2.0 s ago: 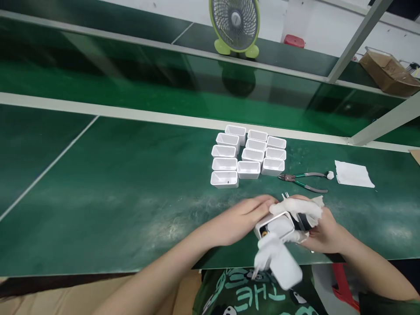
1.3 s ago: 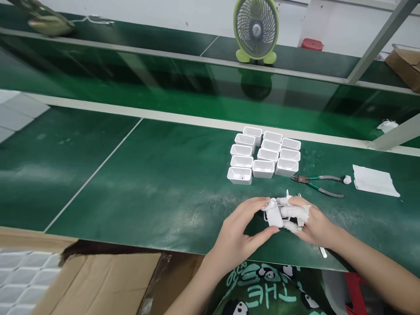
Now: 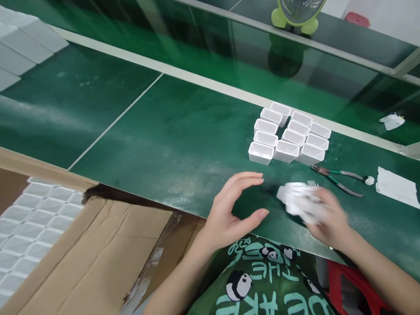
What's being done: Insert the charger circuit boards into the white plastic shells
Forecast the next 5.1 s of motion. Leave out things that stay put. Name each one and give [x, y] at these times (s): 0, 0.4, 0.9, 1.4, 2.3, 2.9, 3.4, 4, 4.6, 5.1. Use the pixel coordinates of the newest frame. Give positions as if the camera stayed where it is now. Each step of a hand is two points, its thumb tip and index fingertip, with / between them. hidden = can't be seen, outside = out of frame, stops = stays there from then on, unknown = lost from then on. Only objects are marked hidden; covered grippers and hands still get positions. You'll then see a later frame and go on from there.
white charger with plug cap: [294, 199] [303, 209] [290, 217] [292, 227] [290, 217] outside hidden hidden hidden hidden
circuit board with plug cap: [392, 122] [392, 122] [392, 122] [392, 122] [392, 122] [392, 122] [316, 73] [293, 21] hidden hidden
left hand: [264, 209]/[265, 186] [299, 238]/[296, 195] [309, 250]/[295, 191] [312, 267]/[303, 205] [304, 249]/[296, 202] [276, 148]/[275, 132] [270, 151]/[264, 134] [262, 148]/[262, 133] [283, 169]/[288, 144] [292, 174]/[292, 165]
right hand: [304, 213]/[290, 202] [313, 205]/[300, 193] [309, 228]/[304, 205] [314, 234]/[317, 226] [319, 233]/[302, 219] [365, 130]/[388, 114] [305, 106]/[304, 99] [292, 54]/[292, 63] unknown

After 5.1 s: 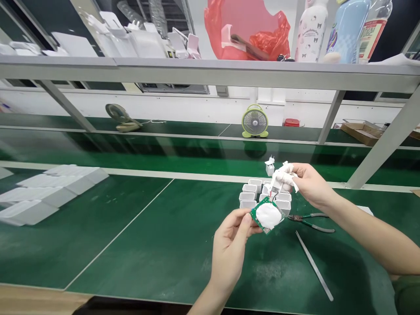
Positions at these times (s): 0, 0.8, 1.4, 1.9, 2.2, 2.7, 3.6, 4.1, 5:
circuit board with plug cap: [267, 214] [275, 219] [280, 226] [279, 227] [280, 228] [281, 231] [281, 218] [278, 228] [285, 247]
left hand: [250, 214]/[256, 212] [265, 221]/[266, 223] [266, 233]/[265, 241] [269, 232]/[266, 242] [264, 243]/[268, 247] [266, 246]/[269, 251] [274, 231]/[273, 242] [271, 240]/[280, 247] [272, 245]/[277, 246]
right hand: [272, 183]/[279, 182] [283, 197]/[289, 198] [277, 197]/[283, 200] [290, 207]/[290, 208] [285, 201]/[276, 200] [279, 201]/[271, 199] [278, 232]/[282, 216] [277, 241]/[281, 224] [304, 265]/[285, 231]

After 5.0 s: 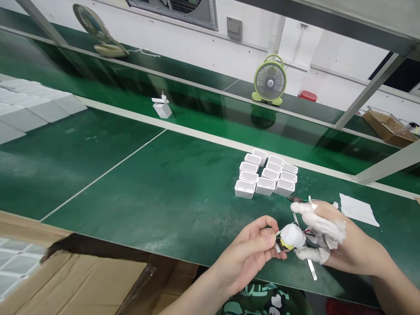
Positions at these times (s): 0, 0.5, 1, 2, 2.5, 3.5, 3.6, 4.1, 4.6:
circuit board with plug cap: [291, 238] [297, 256] [289, 270] [300, 280] [300, 282] [299, 278] [299, 279] [299, 272] [292, 256]
left hand: [279, 236]/[279, 232] [285, 258]/[280, 242] [273, 275]/[277, 234] [277, 278]/[302, 248] [273, 283]/[302, 258] [271, 272]/[298, 247] [271, 272]/[300, 246] [274, 262]/[297, 248] [268, 249]/[294, 232]
right hand: [303, 255]/[293, 220] [313, 235]/[296, 212] [319, 239]/[304, 230] [307, 280]/[288, 246] [308, 293]/[289, 256] [309, 293]/[292, 236] [307, 290]/[290, 235] [311, 308]/[283, 257] [300, 269]/[286, 215]

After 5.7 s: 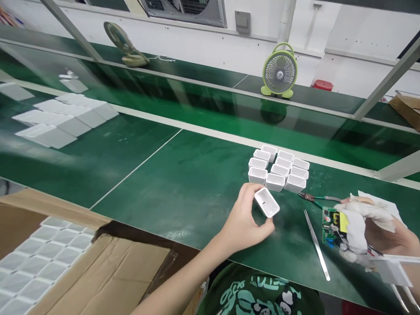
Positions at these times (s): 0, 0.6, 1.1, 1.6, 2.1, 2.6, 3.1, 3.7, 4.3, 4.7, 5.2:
circuit board with plug cap: hidden [326, 224] [319, 221] [323, 221] [313, 223] [326, 219] [313, 224] [311, 224] [310, 225] [309, 222] [304, 224]
white plastic shell: [266, 203] [303, 212] [299, 207] [298, 207] [285, 206] [289, 204] [290, 214] stops
left hand: [266, 213]/[267, 191] [293, 229]/[312, 206] [293, 225]/[310, 202] [290, 229]/[302, 202] [302, 241]/[297, 203] [299, 232]/[295, 201] [295, 234]/[305, 207] stops

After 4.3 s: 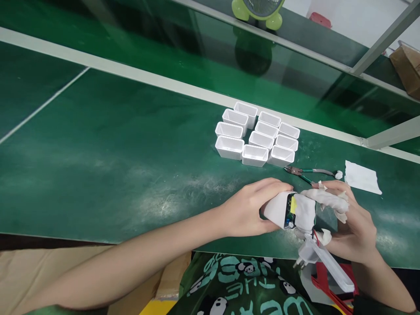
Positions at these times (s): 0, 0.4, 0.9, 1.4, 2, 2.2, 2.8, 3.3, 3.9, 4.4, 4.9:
circuit board with plug cap: [299, 213] [300, 212] [290, 209] [285, 213] [288, 199] [287, 198] [280, 193] [285, 203] [282, 198] [292, 206] [319, 212]
white plastic shell: [277, 210] [277, 210] [275, 203] [279, 208] [291, 196] [290, 195] [285, 197] [281, 207] [279, 201] [277, 200] [298, 203]
left hand: [282, 219]/[295, 192] [282, 220]/[294, 191] [280, 221]/[292, 189] [280, 240]/[308, 197] [290, 221]/[289, 185] [289, 212]/[288, 188] [281, 201]/[278, 173] [289, 238]/[282, 214] [287, 220]/[283, 203] [268, 220]/[263, 188] [255, 203]/[259, 189]
right hand: [300, 225]/[309, 196] [302, 228]/[309, 196] [297, 234]/[302, 205] [298, 228]/[304, 181] [290, 216]/[294, 173] [287, 215]/[294, 174] [291, 204]/[292, 185] [289, 210]/[290, 190] [285, 208]/[283, 205] [295, 217]/[286, 208] [292, 215]/[285, 201]

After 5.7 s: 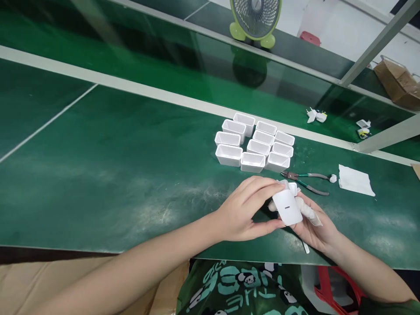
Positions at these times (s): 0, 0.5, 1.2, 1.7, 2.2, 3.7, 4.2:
circuit board with plug cap: [289, 197] [327, 215] [266, 217] [314, 115] [289, 106] stops
white plastic shell: [287, 207] [301, 210] [262, 222] [307, 119] [286, 115] stops
white plastic shell: [253, 162] [253, 162] [253, 162] [253, 162] [253, 162] [256, 172] [261, 173]
circuit board with plug cap: [363, 130] [363, 130] [363, 130] [363, 130] [324, 112] [357, 173] [344, 200]
left hand: [286, 225]/[288, 189] [255, 212]/[265, 185] [246, 185]/[257, 179] [259, 178]/[265, 171] [258, 179]/[265, 173] [265, 180]/[259, 164] [263, 180]/[261, 162]
right hand: [298, 203]/[279, 192] [293, 219]/[292, 198] [274, 229]/[265, 224] [307, 120]/[311, 113] [308, 120]/[316, 122] [317, 181]/[321, 159] [351, 220]/[320, 175]

